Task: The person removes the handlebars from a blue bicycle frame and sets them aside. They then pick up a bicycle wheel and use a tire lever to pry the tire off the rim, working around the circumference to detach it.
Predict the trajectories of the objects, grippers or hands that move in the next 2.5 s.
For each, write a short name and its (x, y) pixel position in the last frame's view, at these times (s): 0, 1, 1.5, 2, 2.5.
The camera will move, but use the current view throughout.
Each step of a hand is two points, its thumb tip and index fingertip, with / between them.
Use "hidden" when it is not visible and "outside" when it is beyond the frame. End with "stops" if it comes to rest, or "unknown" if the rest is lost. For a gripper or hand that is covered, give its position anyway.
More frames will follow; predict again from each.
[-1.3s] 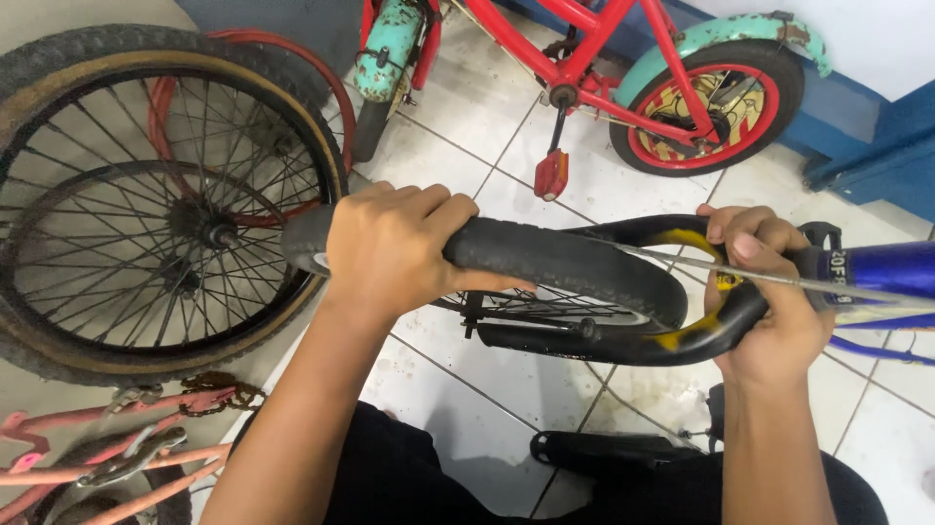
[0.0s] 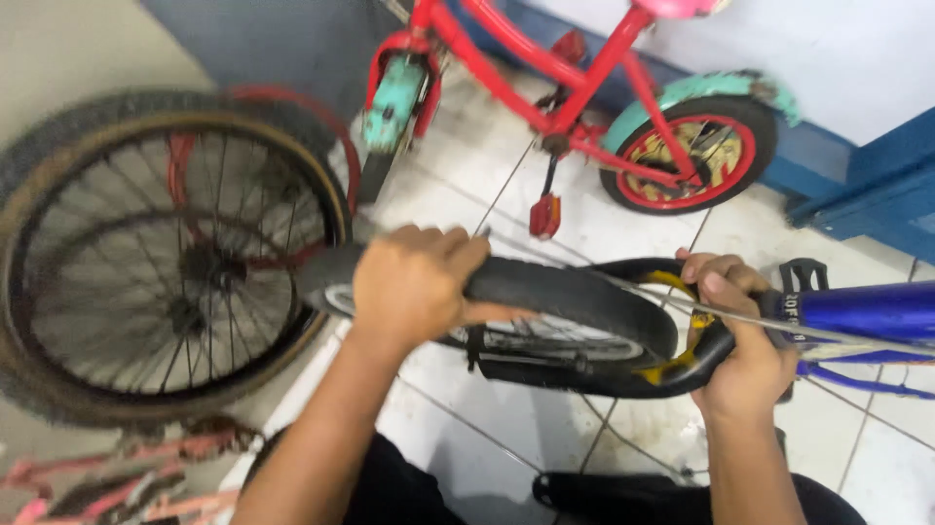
blue bicycle with black fork and front wheel: (782, 318) (768, 318) (762, 308) (778, 324) (806, 322)
left hand: (536, 320)/(461, 275) (513, 330)/(460, 269) (519, 334)/(470, 271) (543, 335)/(491, 276) (564, 344)/(517, 283)
right hand: (708, 289)/(728, 320) (692, 286)/(704, 317) (675, 285)/(700, 309) (700, 293)/(737, 300) (715, 328)/(766, 319)

